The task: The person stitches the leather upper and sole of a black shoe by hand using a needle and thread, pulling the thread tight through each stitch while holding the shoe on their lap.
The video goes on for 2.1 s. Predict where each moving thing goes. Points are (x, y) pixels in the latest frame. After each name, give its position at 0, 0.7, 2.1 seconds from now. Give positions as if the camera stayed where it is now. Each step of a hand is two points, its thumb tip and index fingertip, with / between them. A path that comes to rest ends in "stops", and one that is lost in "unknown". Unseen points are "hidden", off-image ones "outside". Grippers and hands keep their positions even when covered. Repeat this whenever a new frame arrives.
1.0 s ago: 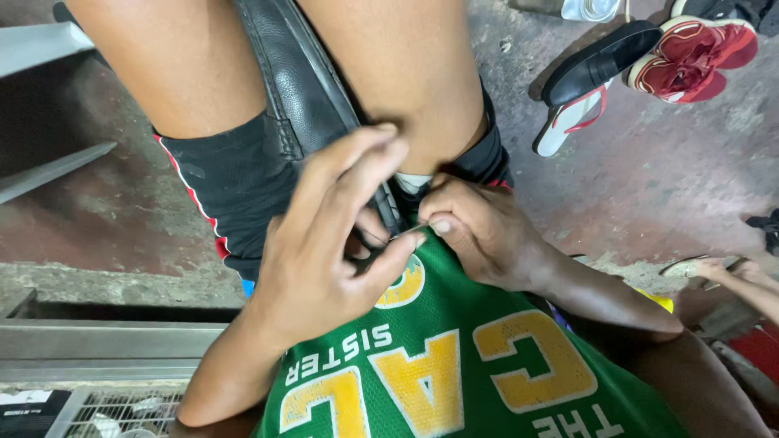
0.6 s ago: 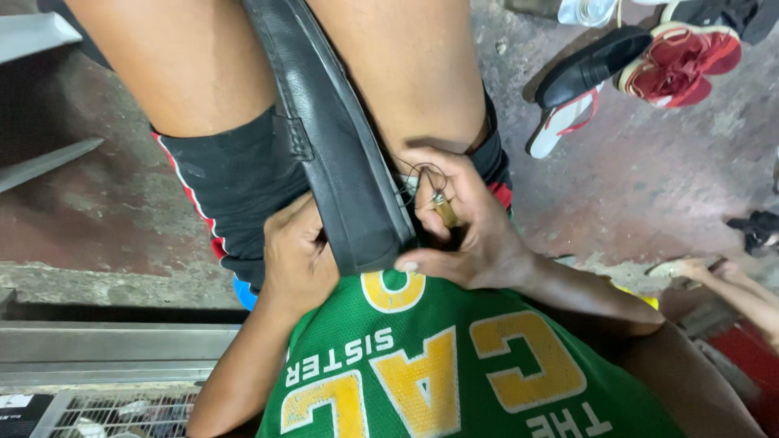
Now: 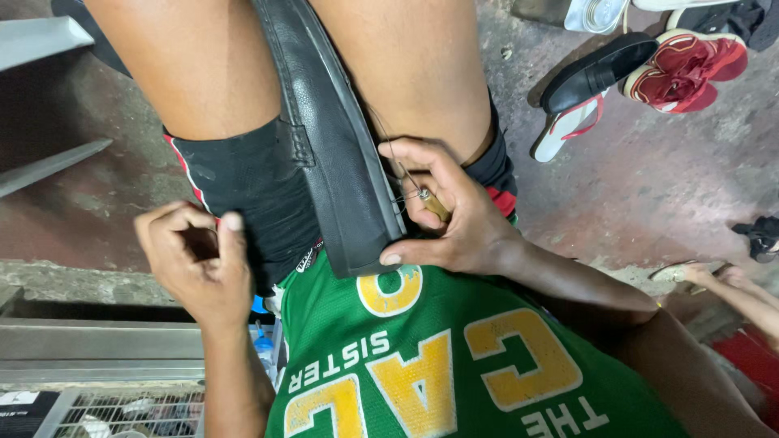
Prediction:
wooden-handled stitching awl: (430, 201) (425, 183) (429, 154)
left hand: (225, 209)/(216, 238) (356, 225)/(352, 213) (357, 225)/(346, 187)
right hand: (383, 258)/(381, 148) (425, 234)/(417, 175) (406, 169)/(413, 188)

